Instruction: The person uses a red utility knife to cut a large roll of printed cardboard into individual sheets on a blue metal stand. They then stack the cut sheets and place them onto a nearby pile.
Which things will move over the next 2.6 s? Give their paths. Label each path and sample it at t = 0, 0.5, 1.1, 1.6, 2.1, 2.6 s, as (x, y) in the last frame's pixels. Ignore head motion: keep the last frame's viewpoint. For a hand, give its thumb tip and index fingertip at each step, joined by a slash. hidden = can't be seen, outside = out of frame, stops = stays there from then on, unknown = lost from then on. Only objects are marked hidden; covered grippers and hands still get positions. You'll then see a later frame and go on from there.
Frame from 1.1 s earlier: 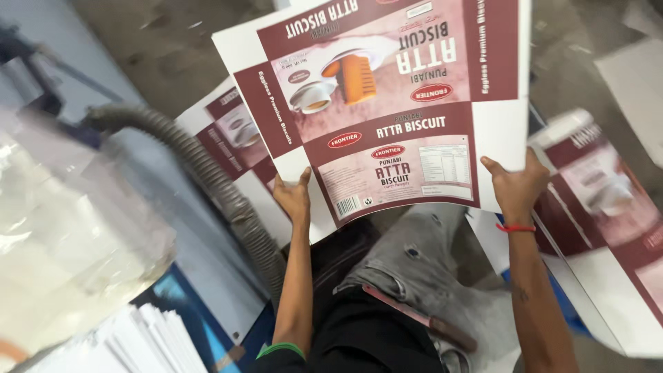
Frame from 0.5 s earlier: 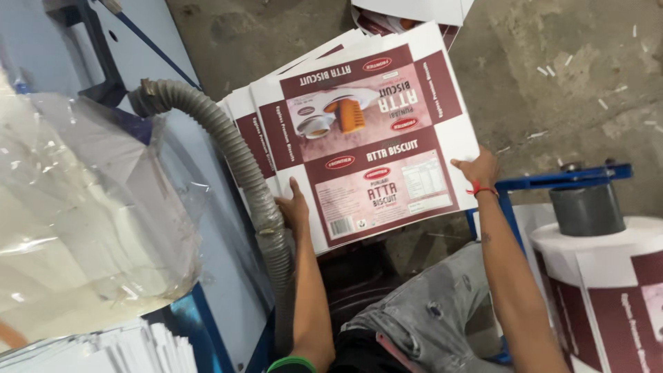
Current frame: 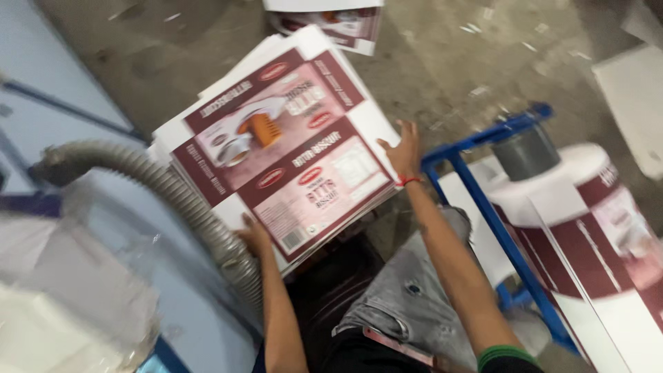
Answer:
printed biscuit box sheet: (287, 150) (335, 136) stops
red utility knife: (406, 350) (388, 343) (569, 335) (516, 298) (514, 314) (592, 336)
large roll of printed cardboard: (585, 259) (585, 259) (589, 224) (597, 214) (600, 226) (589, 222)
left hand: (244, 209)/(228, 230) (488, 205)/(490, 187) (638, 234)/(656, 210) (553, 261)/(581, 245) (659, 254)/outside (648, 255)/outside
right hand: (380, 141)/(399, 124) (449, 372)/(463, 361) outside (563, 368)/(547, 353) outside/(567, 354) outside/(640, 372)

